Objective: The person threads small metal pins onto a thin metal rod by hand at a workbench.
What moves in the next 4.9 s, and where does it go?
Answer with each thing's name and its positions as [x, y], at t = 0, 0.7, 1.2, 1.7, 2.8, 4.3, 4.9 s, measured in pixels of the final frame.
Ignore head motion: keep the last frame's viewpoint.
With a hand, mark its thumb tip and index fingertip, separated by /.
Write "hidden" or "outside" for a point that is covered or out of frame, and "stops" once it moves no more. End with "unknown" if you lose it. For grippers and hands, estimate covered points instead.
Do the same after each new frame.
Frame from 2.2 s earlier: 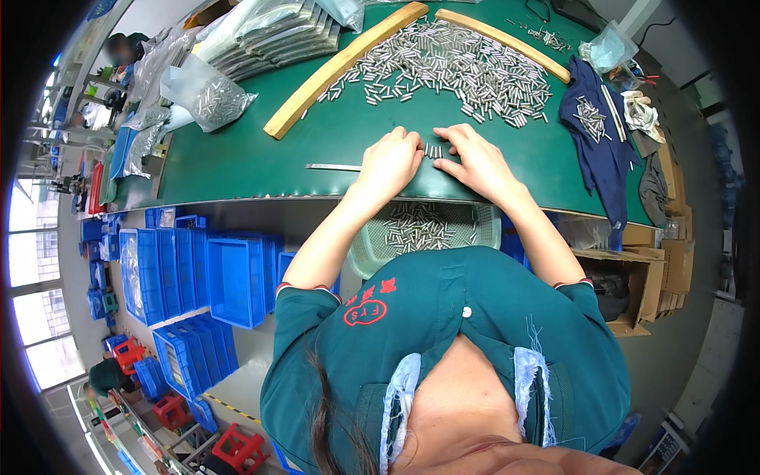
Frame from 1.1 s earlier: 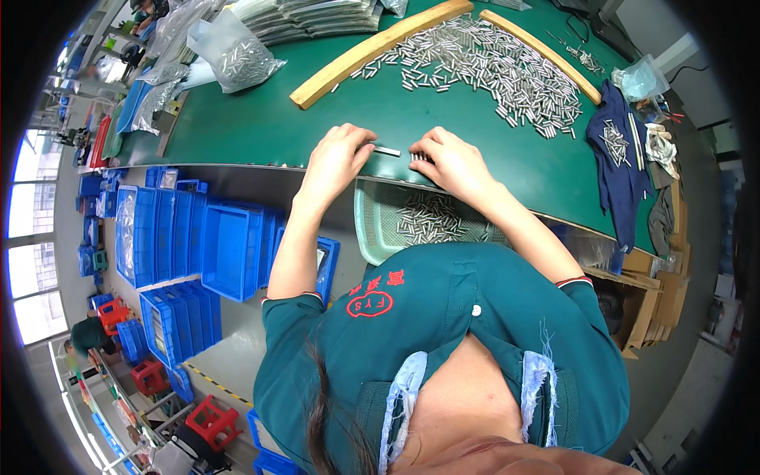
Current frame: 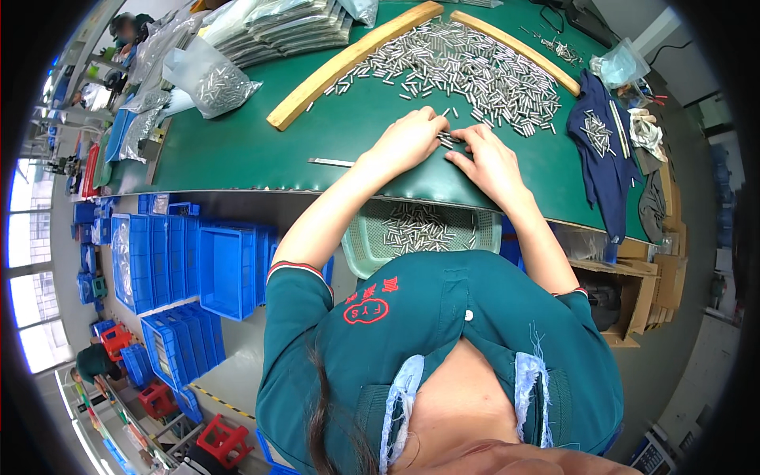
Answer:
bunch of small metal pins: [448, 139] [450, 155] [448, 158] [450, 162] [447, 162] [428, 169] [412, 173]
left hand: [435, 142]/[441, 129] [438, 158]/[446, 146] [435, 162]/[432, 152] [431, 163]/[427, 154] [429, 164]/[426, 158] [378, 148]/[378, 141] [405, 185]/[406, 165]
right hand: [452, 156]/[456, 134] [469, 159]/[466, 152] [452, 169]/[455, 154] [448, 172]/[453, 156] [440, 171]/[447, 152] [420, 177]/[426, 164] [419, 184]/[422, 166]

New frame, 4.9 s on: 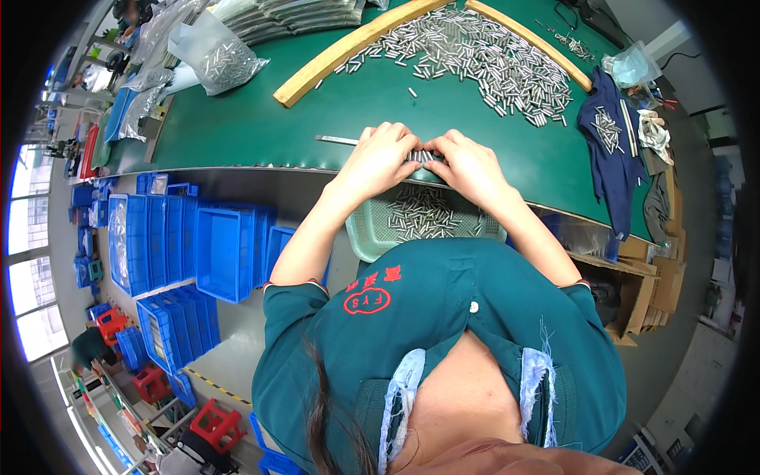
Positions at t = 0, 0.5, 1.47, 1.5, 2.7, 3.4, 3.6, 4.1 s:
bunch of small metal pins: hidden [504, 115] [483, 126] [482, 128] [467, 151] [477, 151] [466, 152] [432, 157]
left hand: [414, 167]/[416, 147] [430, 153]/[432, 135] [457, 127]/[458, 117] [457, 126]/[457, 117] [445, 145]/[445, 138] [446, 152]/[449, 148] [439, 151]/[445, 145] [423, 169]/[425, 148]
right hand: [429, 168]/[432, 149] [493, 123]/[500, 109] [480, 135]/[482, 120] [478, 135]/[479, 121] [474, 164]/[482, 140] [475, 164]/[481, 144] [461, 159]/[462, 143] [439, 169]/[442, 148]

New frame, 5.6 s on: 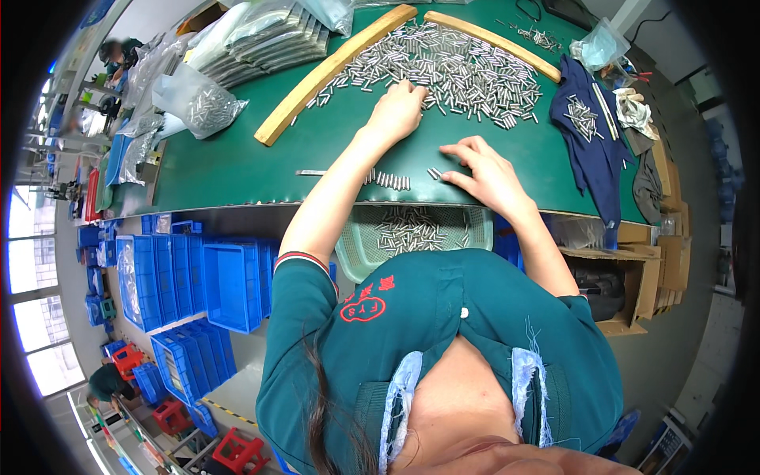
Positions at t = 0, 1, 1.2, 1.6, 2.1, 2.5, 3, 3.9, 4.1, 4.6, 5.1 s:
bunch of small metal pins: [418, 97] [432, 141] [430, 144] [433, 147] [424, 152] [416, 152] [416, 152] [428, 158] [429, 160] [431, 170] [428, 182]
left hand: [412, 106]/[420, 93] [427, 147]/[434, 134] [416, 143]/[423, 134] [419, 150]/[417, 141] [402, 150]/[406, 142] [401, 149]/[402, 141] [396, 155]/[395, 146] [409, 163]/[406, 157] [409, 164]/[408, 155] [402, 168]/[403, 162] [434, 192]/[431, 172]
right hand: [447, 177]/[446, 151] [451, 155]/[455, 145] [447, 157]/[449, 149] [436, 159]/[443, 145] [421, 164]/[424, 145] [411, 161]/[414, 143] [413, 168]/[418, 138] [436, 170]/[435, 143] [431, 172]/[432, 149] [425, 180]/[426, 164] [451, 178]/[437, 151]

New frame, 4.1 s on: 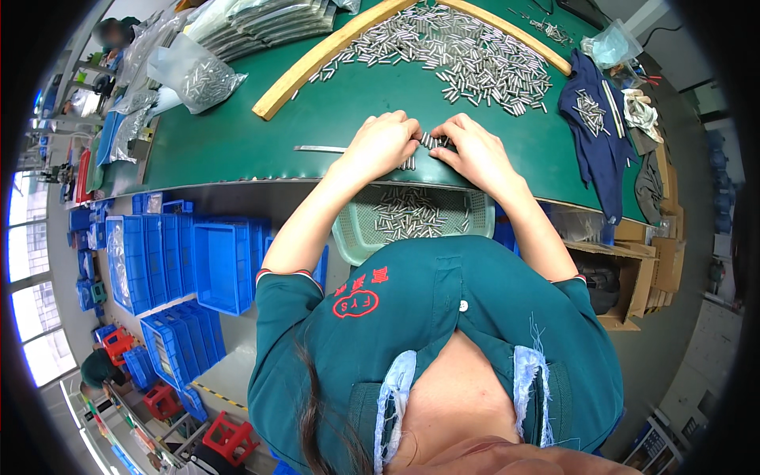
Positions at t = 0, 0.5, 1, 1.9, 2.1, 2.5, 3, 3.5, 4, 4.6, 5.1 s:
bunch of small metal pins: [433, 141] [436, 152] [432, 164] hidden hidden hidden hidden hidden hidden hidden hidden
bunch of small metal pins: hidden hidden hidden [450, 95] [450, 110] [444, 126] [442, 130] [437, 128] [450, 127] [441, 132] [461, 145]
left hand: [413, 144]/[412, 135] [405, 148]/[407, 142] [437, 175]/[436, 153] [446, 101]/[446, 87] [442, 113]/[441, 102] [431, 129]/[437, 125] [427, 127]/[429, 115] [421, 131]/[418, 123] [418, 131]/[420, 123] [419, 134]/[421, 128] [434, 143]/[434, 133]
right hand: [436, 154]/[437, 131] [429, 161]/[431, 146] [456, 161]/[443, 133] [453, 115]/[459, 94] [456, 126]/[461, 108] [457, 134]/[458, 126] [443, 139]/[448, 128] [441, 141]/[445, 116] [447, 145]/[452, 120] [436, 141]/[438, 125] [458, 154]/[461, 139]

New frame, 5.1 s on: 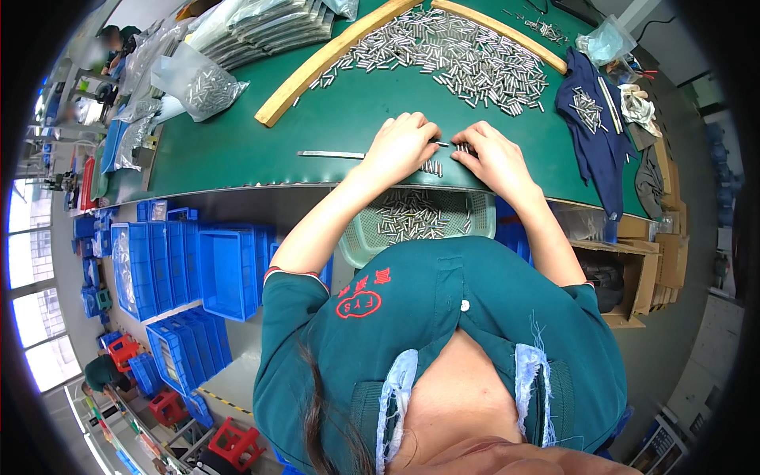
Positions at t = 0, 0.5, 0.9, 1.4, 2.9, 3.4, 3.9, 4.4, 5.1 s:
bunch of small metal pins: [461, 147] [467, 149] [476, 148] [449, 168] hidden hidden hidden hidden hidden
left hand: [434, 146]/[433, 136] [444, 156]/[447, 146] [429, 153]/[432, 143] [450, 179]/[451, 159] [456, 128]/[453, 112] [450, 131]/[448, 122] [449, 135]/[441, 125] [443, 107]/[439, 94] [432, 127]/[431, 117]
right hand: [458, 156]/[460, 141] [478, 164]/[482, 137] [471, 157]/[473, 141] [473, 158]/[469, 145] [473, 121]/[477, 113] [471, 138]/[474, 131] [461, 132]/[463, 128] [449, 139]/[453, 124] [453, 136]/[454, 126]

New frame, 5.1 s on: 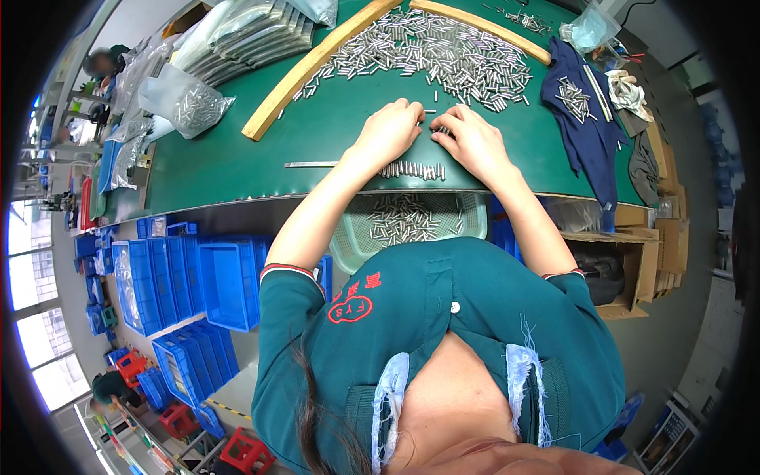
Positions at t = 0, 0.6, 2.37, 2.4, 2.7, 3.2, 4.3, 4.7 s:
left hand: [417, 129]/[416, 119] [412, 115]/[412, 113] [417, 122]/[418, 111] [418, 121]/[419, 110] [419, 125]/[424, 113] [414, 130]/[416, 120] [419, 137]/[417, 130] [423, 141]/[421, 136]
right hand: [438, 137]/[439, 127] [432, 139]/[441, 124] [425, 140]/[429, 119] [425, 140]/[429, 118] [429, 136]/[435, 111] [430, 137]/[435, 120] [441, 145]/[446, 132] [471, 139]/[470, 128]

